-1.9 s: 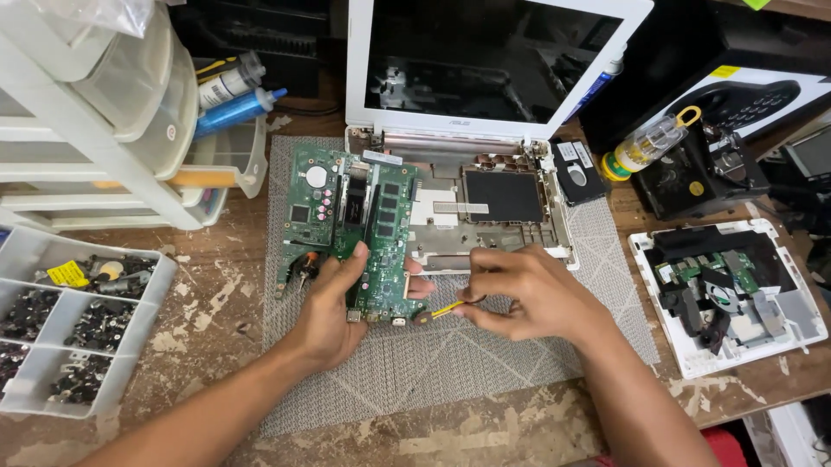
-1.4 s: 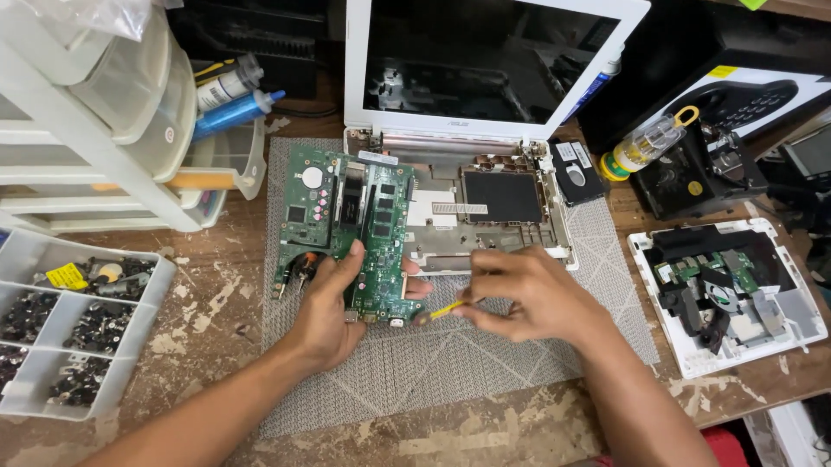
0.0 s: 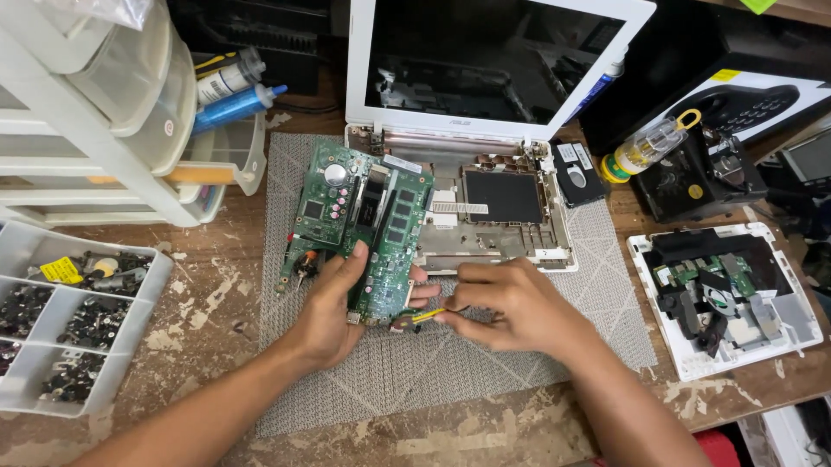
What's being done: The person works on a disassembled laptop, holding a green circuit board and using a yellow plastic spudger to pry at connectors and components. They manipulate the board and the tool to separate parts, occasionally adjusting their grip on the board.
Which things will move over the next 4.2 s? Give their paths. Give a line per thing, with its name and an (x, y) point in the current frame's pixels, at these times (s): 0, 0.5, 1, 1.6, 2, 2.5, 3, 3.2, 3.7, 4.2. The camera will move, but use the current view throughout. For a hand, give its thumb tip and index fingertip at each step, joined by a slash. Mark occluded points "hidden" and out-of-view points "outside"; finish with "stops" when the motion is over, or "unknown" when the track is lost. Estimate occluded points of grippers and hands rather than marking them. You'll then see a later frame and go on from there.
yellow plastic spudger: (435, 313) (425, 312) (428, 296) (438, 304) (433, 306) (431, 294) (431, 309) (411, 305) (408, 305) (407, 299)
left hand: (361, 249)/(414, 267) (353, 247)/(392, 260) (346, 236)/(390, 250) (350, 243)/(405, 254) (350, 243)/(407, 252) (348, 241)/(405, 247) (343, 243)/(403, 243) (353, 246)/(406, 245) (372, 243)/(410, 247) (366, 250)/(413, 250)
right hand: (446, 319)/(456, 319) (437, 313)/(447, 315) (437, 306)/(447, 310) (446, 313)/(458, 314) (442, 315)/(451, 316) (442, 303)/(451, 305) (439, 314)/(446, 314) (420, 312)/(425, 314) (418, 314)/(421, 316) (416, 307)/(422, 311)

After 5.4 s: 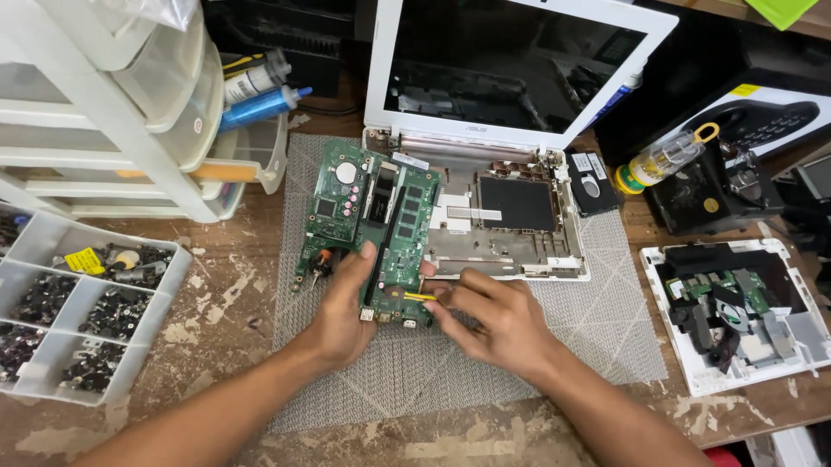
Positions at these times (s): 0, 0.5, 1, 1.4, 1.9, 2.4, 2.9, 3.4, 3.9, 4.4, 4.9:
green circuit board: (377, 228) (382, 233) (387, 234) (386, 233) (376, 231) (391, 234) (378, 235) (376, 231) (383, 236) (395, 237) (382, 234)
yellow plastic spudger: (426, 297) (435, 290) (428, 299) (428, 305) (437, 303) (425, 307) (448, 294) (432, 314) (443, 300) (437, 298) (446, 290)
left hand: (371, 247)/(416, 250) (355, 260)/(393, 264) (378, 257)/(429, 257) (372, 251)/(422, 253) (358, 246)/(413, 244) (383, 259)/(431, 267) (358, 255)/(398, 252) (367, 257)/(417, 255) (365, 266)/(409, 266) (386, 268)/(432, 267) (375, 268)/(429, 263)
right hand: (434, 309)/(440, 314) (443, 302)/(449, 308) (440, 311)/(445, 316) (437, 317)/(440, 323) (447, 312)/(453, 316) (435, 316)/(441, 322) (455, 306)/(465, 311) (442, 324)/(450, 329) (450, 311)/(459, 317) (445, 311)/(455, 318) (453, 303)/(461, 311)

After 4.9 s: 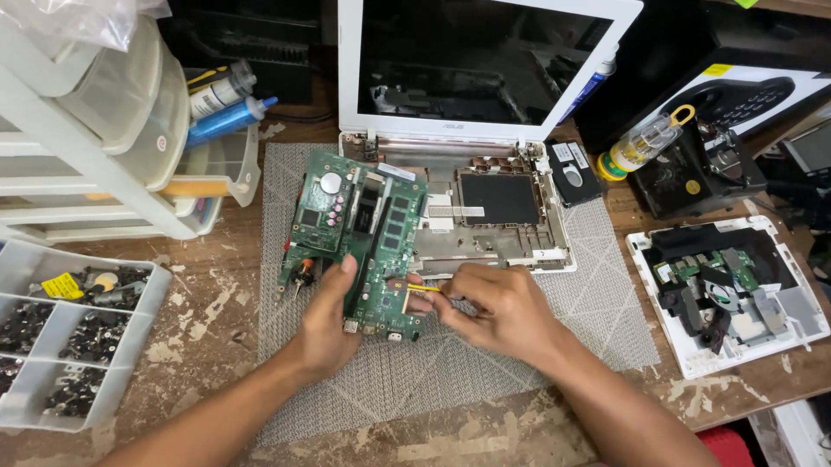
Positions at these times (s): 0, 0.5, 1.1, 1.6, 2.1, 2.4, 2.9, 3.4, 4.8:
green circuit board: (360, 237) (381, 242) (367, 236) (378, 243) (369, 240) (380, 245) (409, 265) (400, 262) (376, 242)
left hand: (353, 272)/(410, 263) (370, 269)/(426, 266) (350, 259)/(411, 250) (365, 280)/(422, 283) (355, 265)/(415, 267) (364, 268)/(420, 278) (387, 279)/(433, 298) (390, 275)/(424, 297) (366, 259)/(406, 274)

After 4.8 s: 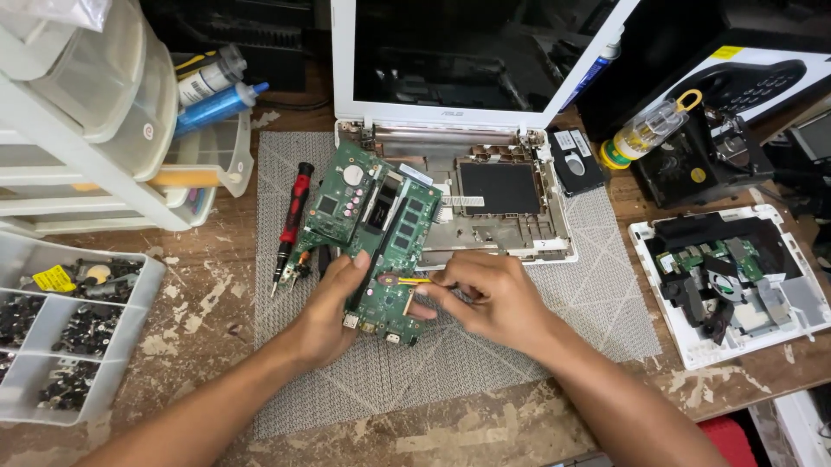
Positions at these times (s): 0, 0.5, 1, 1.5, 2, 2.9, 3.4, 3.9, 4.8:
green circuit board: (373, 233) (372, 233) (363, 229) (353, 232) (354, 233) (364, 238) (370, 238) (373, 236) (360, 242)
yellow plastic spudger: (419, 282) (423, 280) (432, 267) (412, 273) (408, 279) (431, 269) (448, 264) (443, 258) (461, 246)
left hand: (362, 251)/(404, 266) (362, 250)/(403, 264) (353, 250)/(408, 258) (356, 249)/(344, 259) (353, 256)/(364, 272) (350, 242)/(405, 248) (395, 292)/(424, 294) (410, 310)/(432, 281) (374, 310)/(394, 284)
right hand: (429, 291)/(436, 297) (435, 291)/(442, 298) (443, 277)/(452, 284) (422, 296)/(431, 311) (415, 299)/(425, 313) (437, 279)/(449, 291) (449, 270)/(465, 285) (443, 266)/(462, 285) (459, 252)/(470, 266)

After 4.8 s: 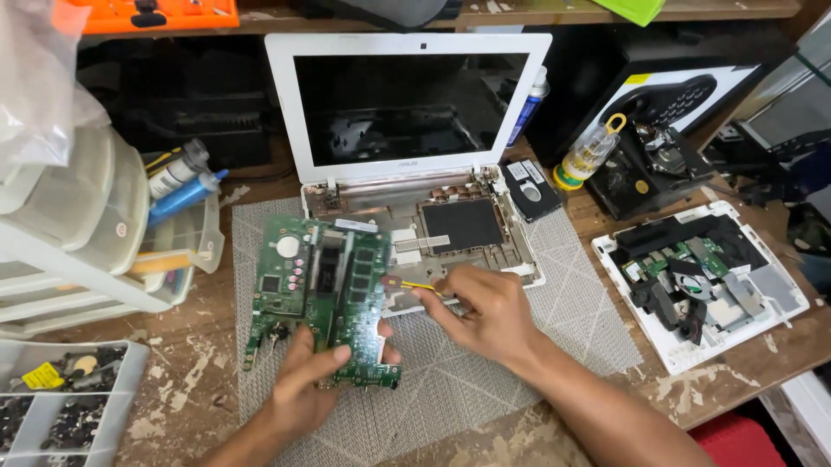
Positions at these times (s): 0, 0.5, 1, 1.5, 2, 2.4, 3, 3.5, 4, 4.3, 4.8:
green circuit board: (327, 297) (342, 307) (328, 320) (336, 324) (330, 318) (333, 316) (352, 324) (365, 331) stops
yellow plastic spudger: (423, 287) (436, 286) (432, 306) (415, 297) (421, 288) (416, 300) (450, 259) (456, 281) (466, 284) (440, 305) (423, 317)
left hand: (350, 360)/(361, 334) (371, 377)/(387, 333) (349, 372)/(369, 363) (387, 366)/(408, 377) (369, 347)/(396, 367) (370, 353)/(400, 369) (358, 347)/(407, 369) (346, 341)/(405, 374) (344, 327)/(403, 376) (346, 337)/(404, 355) (345, 340)/(398, 363)
right hand: (421, 293)/(435, 304) (428, 292)/(440, 299) (431, 312)/(443, 312) (415, 301)/(431, 308) (421, 291)/(439, 299) (415, 306)/(432, 312) (456, 262)/(454, 257) (449, 297)/(449, 291) (449, 308)/(458, 298) (426, 323)/(449, 310) (406, 334)/(433, 320)

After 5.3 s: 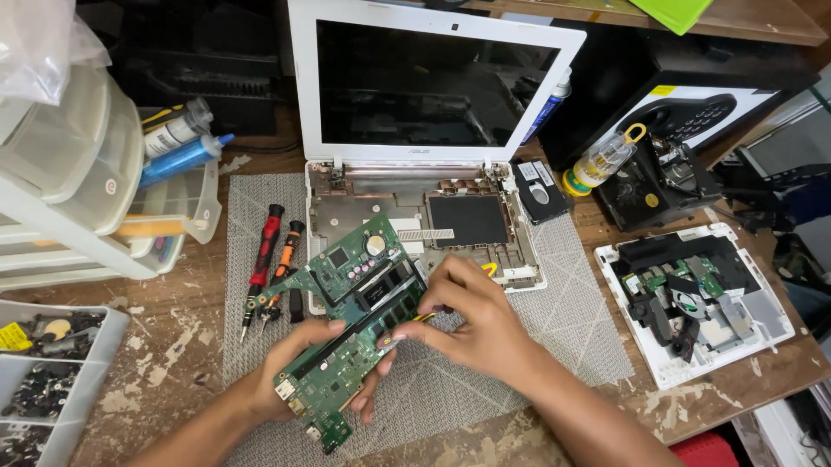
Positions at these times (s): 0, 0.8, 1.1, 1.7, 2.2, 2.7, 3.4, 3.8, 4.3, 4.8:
green circuit board: (358, 317) (353, 325) (349, 321) (357, 327) (366, 341) (356, 332) (349, 327) (349, 325) (349, 327) (344, 320)
yellow plastic spudger: (423, 318) (395, 321) (396, 324) (394, 326) (419, 320) (424, 289) (412, 289) (407, 295) (405, 303) (405, 306)
left hand: (341, 324)/(385, 358) (373, 362)/(329, 385) (376, 354)/(329, 382) (377, 360)/(376, 380) (374, 385)/(323, 400) (378, 369)/(391, 389) (378, 360)/(327, 393) (381, 361)/(375, 375) (375, 366)/(352, 399) (375, 352)/(360, 391)
right hand: (400, 339)/(420, 317) (399, 321)/(415, 314) (402, 322)/(419, 327) (400, 327)/(425, 321) (423, 321)/(450, 313) (430, 292)/(452, 300) (420, 295)/(441, 309) (414, 298)/(431, 306) (412, 308)/(436, 316) (413, 310)/(436, 319)

